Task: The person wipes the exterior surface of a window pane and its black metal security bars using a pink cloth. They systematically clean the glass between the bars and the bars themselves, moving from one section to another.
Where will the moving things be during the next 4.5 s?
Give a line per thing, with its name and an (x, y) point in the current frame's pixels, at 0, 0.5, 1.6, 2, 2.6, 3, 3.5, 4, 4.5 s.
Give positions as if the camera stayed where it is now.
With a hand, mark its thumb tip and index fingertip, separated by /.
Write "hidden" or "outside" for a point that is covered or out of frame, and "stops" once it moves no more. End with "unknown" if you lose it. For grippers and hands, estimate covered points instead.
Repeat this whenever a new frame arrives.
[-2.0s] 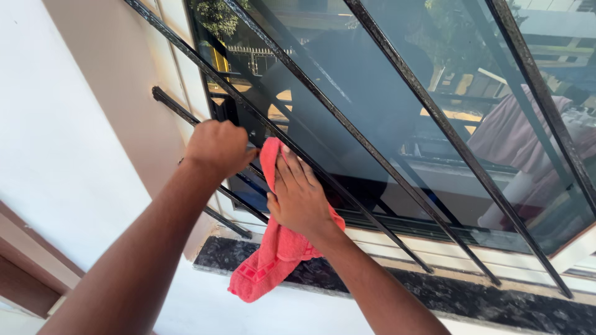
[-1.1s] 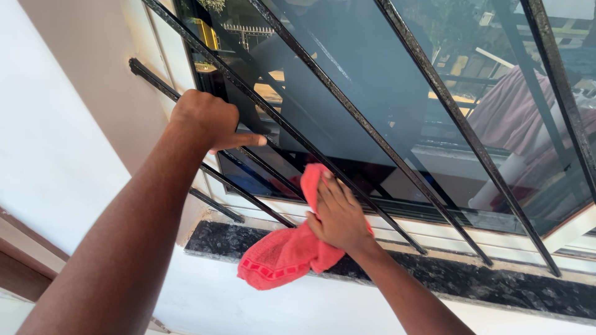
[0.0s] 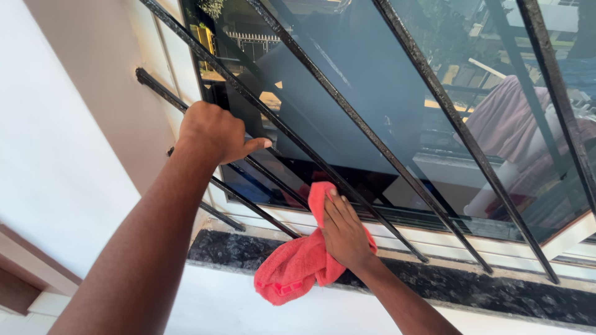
pink cloth: (309, 256) (306, 255) (279, 252) (285, 253) (280, 251) (293, 262) (302, 266) stops
right hand: (320, 225)/(323, 205) (316, 223)/(305, 203) (270, 231)/(274, 200) (291, 236)/(279, 209) (251, 203)/(246, 189) (278, 223)/(273, 207) (287, 228)/(282, 215) (283, 222)/(278, 213) (283, 222)/(276, 212)

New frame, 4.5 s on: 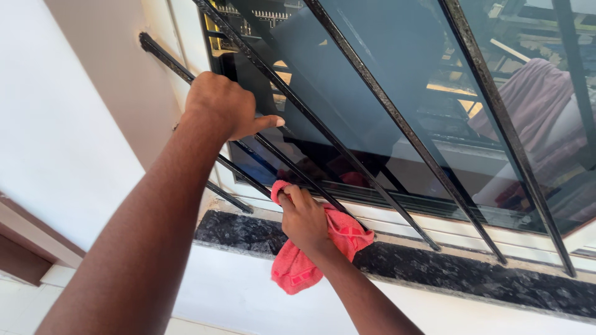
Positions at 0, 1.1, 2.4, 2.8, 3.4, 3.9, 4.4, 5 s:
right hand: (287, 205)/(281, 195) (301, 204)/(297, 197) (291, 208)/(282, 194) (294, 208)/(285, 193) (291, 207)/(283, 194) (292, 207)/(285, 194) (289, 207)/(283, 196) (288, 211)/(281, 196)

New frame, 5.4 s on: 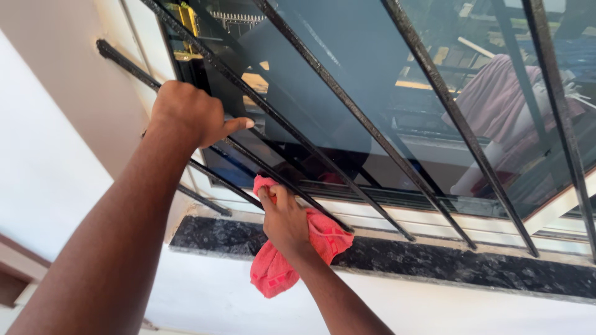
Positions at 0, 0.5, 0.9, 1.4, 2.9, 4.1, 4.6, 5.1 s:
pink cloth: (293, 246) (300, 245) (306, 248) (320, 219) (245, 217) (226, 215) (246, 221) (253, 224)
left hand: (248, 126)/(199, 131) (247, 128)/(197, 135) (242, 127)/(195, 130) (237, 121)/(191, 131) (180, 123)/(177, 109) (190, 116)/(189, 106) (199, 124)/(197, 114) (207, 121)/(204, 110)
right hand: (270, 208)/(260, 191) (272, 208)/(270, 192) (283, 213)/(277, 202) (301, 140)/(294, 135) (187, 125)/(191, 116) (186, 126)/(196, 117) (228, 149)/(239, 142) (238, 151)/(251, 144)

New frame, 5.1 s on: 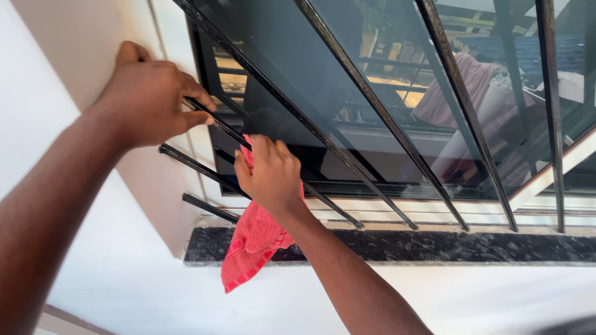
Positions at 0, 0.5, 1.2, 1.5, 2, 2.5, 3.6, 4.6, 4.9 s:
pink cloth: (259, 226) (265, 227) (259, 227) (255, 228) (269, 239) (274, 242) (247, 232) (264, 235) (246, 230)
left hand: (206, 122)/(202, 110) (206, 124)/(200, 111) (248, 159)/(204, 138) (248, 162)/(206, 137) (253, 165)/(203, 140) (257, 167)/(210, 139) (250, 164)/(213, 130) (245, 161)/(213, 131) (240, 159)/(212, 129)
right hand: (239, 152)/(252, 144) (243, 156)/(250, 128) (250, 162)/(260, 150) (251, 165)/(260, 153) (289, 189)/(296, 185) (315, 210)/(318, 195) (263, 169)/(259, 149) (281, 181)/(277, 161) (255, 159)/(249, 142)

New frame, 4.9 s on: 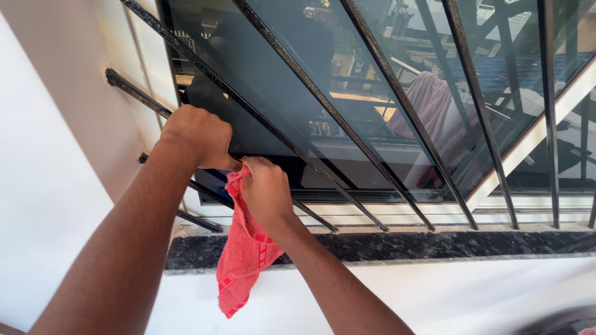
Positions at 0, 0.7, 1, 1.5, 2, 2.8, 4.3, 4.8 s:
pink cloth: (244, 240) (249, 235) (255, 238) (239, 225) (247, 232) (229, 224) (239, 220) (230, 226)
left hand: (237, 173)/(209, 147) (225, 160)/(205, 144) (224, 161)/(203, 145) (216, 155)/(210, 143) (219, 159)/(206, 142) (214, 155)/(208, 138) (219, 157)/(207, 140) (221, 158)/(209, 140)
right hand: (251, 173)/(245, 158) (240, 167)/(237, 157) (262, 188)/(259, 172) (232, 160)/(227, 142) (256, 171)/(246, 159) (230, 154)/(231, 147) (253, 166)/(254, 161) (236, 184)/(234, 163)

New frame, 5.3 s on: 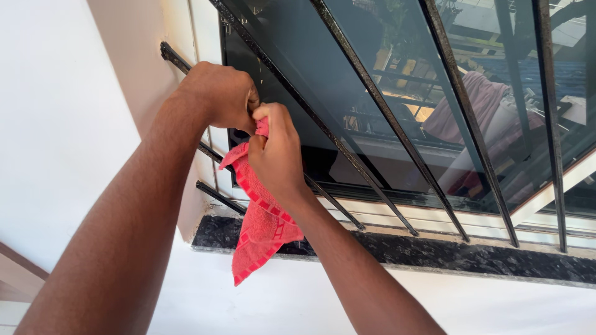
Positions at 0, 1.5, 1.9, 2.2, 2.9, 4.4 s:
pink cloth: (262, 209) (269, 220) (266, 223) (270, 223) (272, 225) (316, 173)
left hand: (249, 137)/(246, 116) (251, 141)/(241, 122) (251, 142)/(241, 123) (251, 143)/(242, 122) (250, 144)/(241, 123) (233, 60)/outside
right hand: (261, 134)/(258, 117) (280, 159)/(275, 143) (268, 148)/(270, 134) (273, 159)/(283, 141) (276, 163)/(282, 149) (280, 80)/(271, 67)

